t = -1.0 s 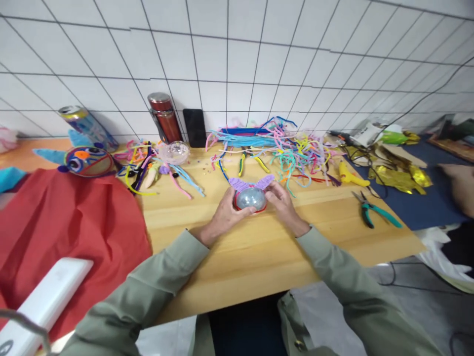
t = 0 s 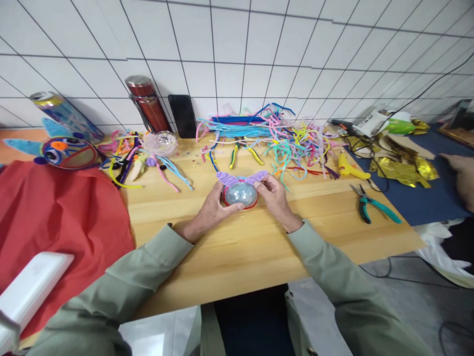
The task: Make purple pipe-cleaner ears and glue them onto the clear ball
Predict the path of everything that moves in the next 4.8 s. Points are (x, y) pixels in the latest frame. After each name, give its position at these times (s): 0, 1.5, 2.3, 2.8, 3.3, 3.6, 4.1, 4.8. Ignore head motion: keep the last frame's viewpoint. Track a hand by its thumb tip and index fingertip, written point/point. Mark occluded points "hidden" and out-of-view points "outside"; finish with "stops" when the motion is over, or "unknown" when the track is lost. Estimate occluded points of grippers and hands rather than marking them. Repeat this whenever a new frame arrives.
clear ball with purple pipe-cleaner ears and red trim: (241, 194) (241, 193) (237, 189) (237, 188) (238, 184) (237, 182) (238, 184) (230, 191)
left hand: (244, 205)/(234, 183) (245, 205)/(235, 184) (239, 199)/(232, 181) (210, 181)/(213, 185) (217, 180)/(220, 176) (233, 193)/(222, 175) (236, 196)/(227, 177) (240, 202)/(224, 178)
right hand: (253, 183)/(255, 185) (252, 179)/(256, 177) (242, 200)/(244, 176) (244, 195)/(245, 177) (259, 179)/(251, 173) (246, 189)/(247, 171) (246, 189)/(249, 177) (242, 192)/(240, 182)

